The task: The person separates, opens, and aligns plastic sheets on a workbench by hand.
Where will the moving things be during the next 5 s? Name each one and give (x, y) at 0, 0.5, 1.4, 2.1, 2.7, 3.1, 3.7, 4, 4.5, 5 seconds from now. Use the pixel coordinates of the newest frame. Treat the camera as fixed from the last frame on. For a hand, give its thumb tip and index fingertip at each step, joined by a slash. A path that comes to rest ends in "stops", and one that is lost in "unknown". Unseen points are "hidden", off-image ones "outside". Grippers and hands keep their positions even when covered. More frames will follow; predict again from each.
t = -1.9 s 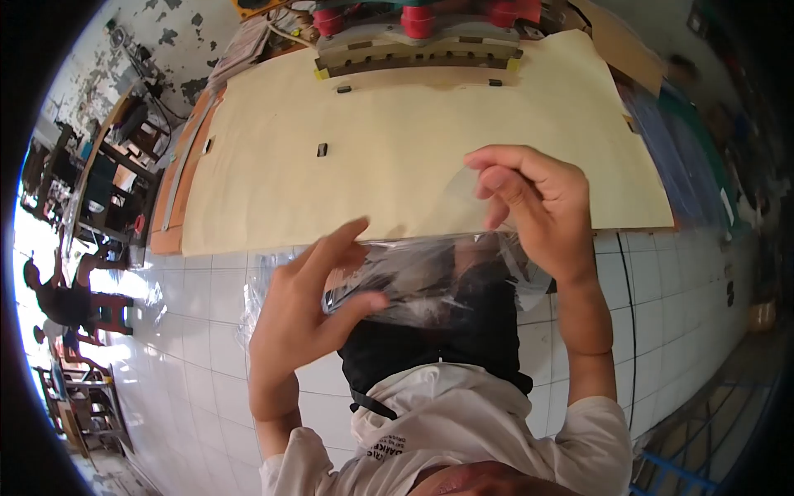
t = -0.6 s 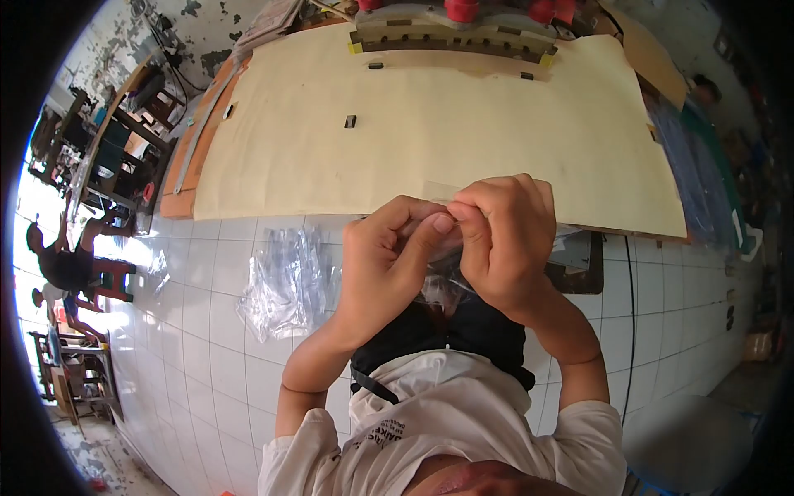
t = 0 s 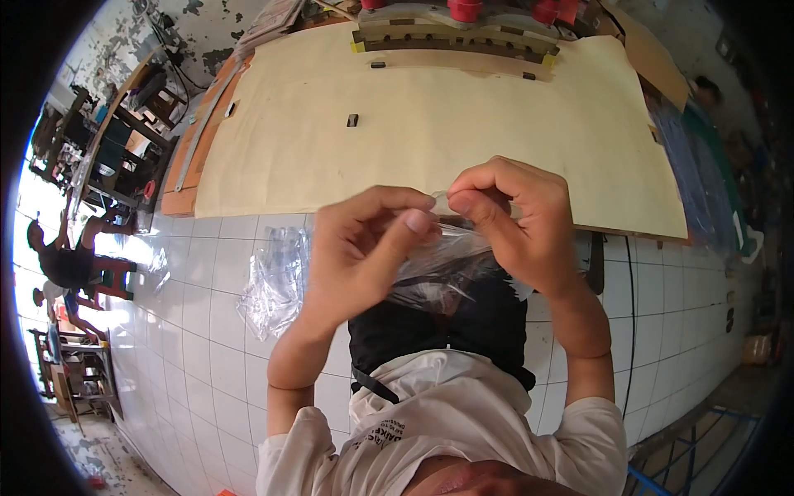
clear plastic sheet: (440, 258) (438, 271) (438, 265) (447, 263) (438, 262) (440, 262) (438, 269) (441, 267) (437, 266) (424, 256)
left hand: (419, 214)/(430, 207) (407, 213)/(410, 209) (436, 204)/(438, 187) (457, 203)/(463, 197) (445, 192)/(459, 185) (441, 203)/(454, 197) (442, 211)/(456, 202) (443, 212)/(457, 203) (437, 201)/(445, 204) (360, 161)/(375, 161)
right hand: (458, 197)/(464, 194) (461, 207)/(463, 204) (482, 187)/(491, 186) (483, 187)/(485, 177) (470, 193)/(478, 182) (465, 193)/(477, 184) (467, 194)/(466, 182) (470, 194)/(469, 182) (466, 203)/(464, 186) (481, 205)/(478, 179)

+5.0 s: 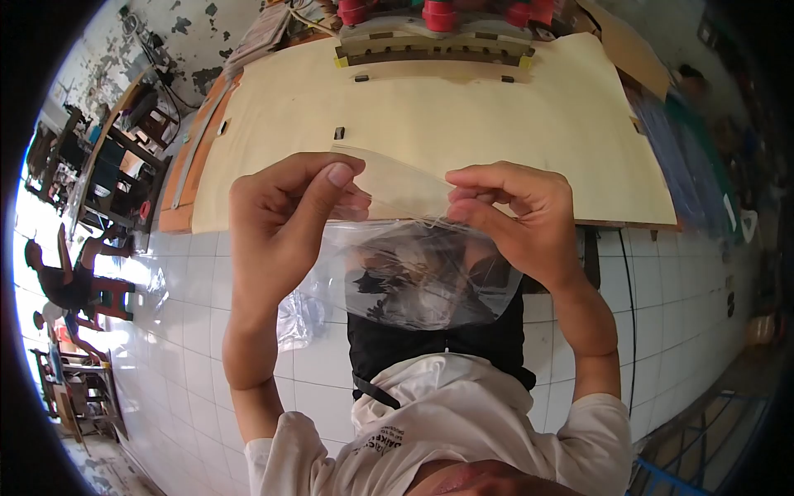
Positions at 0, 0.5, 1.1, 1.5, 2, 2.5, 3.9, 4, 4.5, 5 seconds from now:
clear plastic sheet: (407, 252) (408, 259) (417, 267) (415, 276) (415, 275) (426, 276) (421, 258) (414, 254) stops
left hand: (342, 167)/(357, 167) (353, 169)/(367, 173) (414, 176)/(424, 171) (422, 199)/(425, 190) (421, 195)/(427, 205) (430, 199)/(433, 201) (398, 176)/(402, 181) (381, 172)/(389, 174) (342, 165)/(349, 168) (344, 165)/(351, 167)
right hand: (458, 202)/(453, 178) (460, 203)/(452, 187) (438, 165)/(431, 151) (458, 156)/(441, 160) (455, 169)/(444, 167) (462, 173)/(447, 162) (464, 187)/(453, 169) (468, 196)/(461, 174) (467, 199)/(458, 178) (464, 199)/(456, 181)

